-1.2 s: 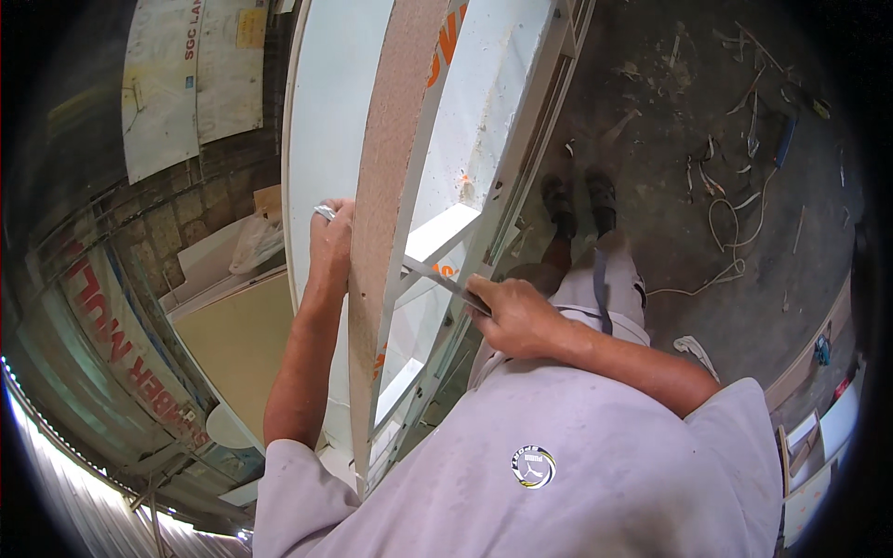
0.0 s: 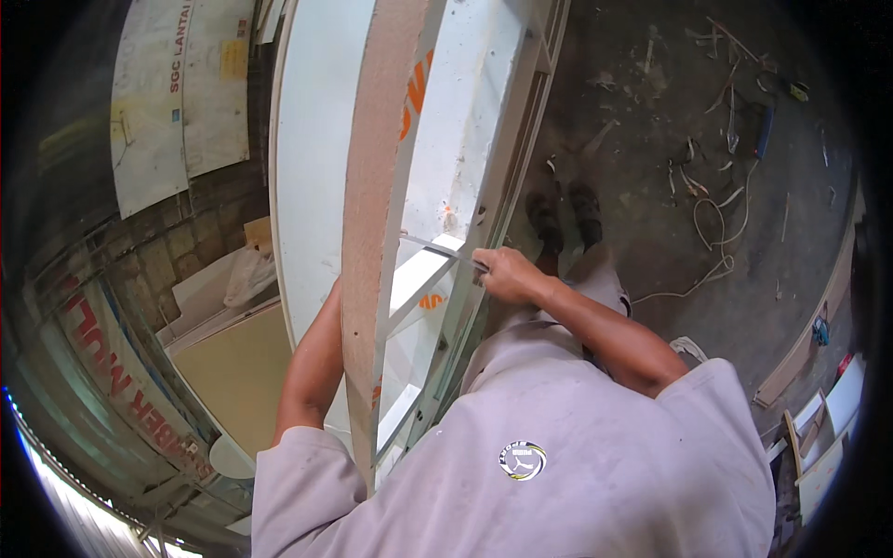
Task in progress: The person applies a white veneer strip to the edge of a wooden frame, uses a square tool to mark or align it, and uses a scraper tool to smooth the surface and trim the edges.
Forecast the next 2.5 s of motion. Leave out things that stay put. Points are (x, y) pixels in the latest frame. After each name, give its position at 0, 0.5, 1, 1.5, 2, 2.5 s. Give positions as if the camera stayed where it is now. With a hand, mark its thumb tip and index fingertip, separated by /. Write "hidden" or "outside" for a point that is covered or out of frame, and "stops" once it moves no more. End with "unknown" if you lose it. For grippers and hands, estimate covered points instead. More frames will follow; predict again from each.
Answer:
metal file with dark handle: (444, 251) (448, 244) (574, 140) (665, 170) (716, 215) (715, 156)
small crumpled white wad: hidden hidden hidden (446, 208) (439, 196) (491, 161)
left hand: (392, 221)/(394, 229) (400, 225)/(400, 236) (238, 312)/(247, 301) (473, 214)/(450, 205) (465, 196)/(451, 193) (489, 160)/(483, 161)
right hand: (486, 279)/(481, 275) (490, 269)/(488, 265) (590, 204)/(608, 205) (673, 223)/(688, 229) (707, 257)/(716, 264) (716, 202)/(729, 211)

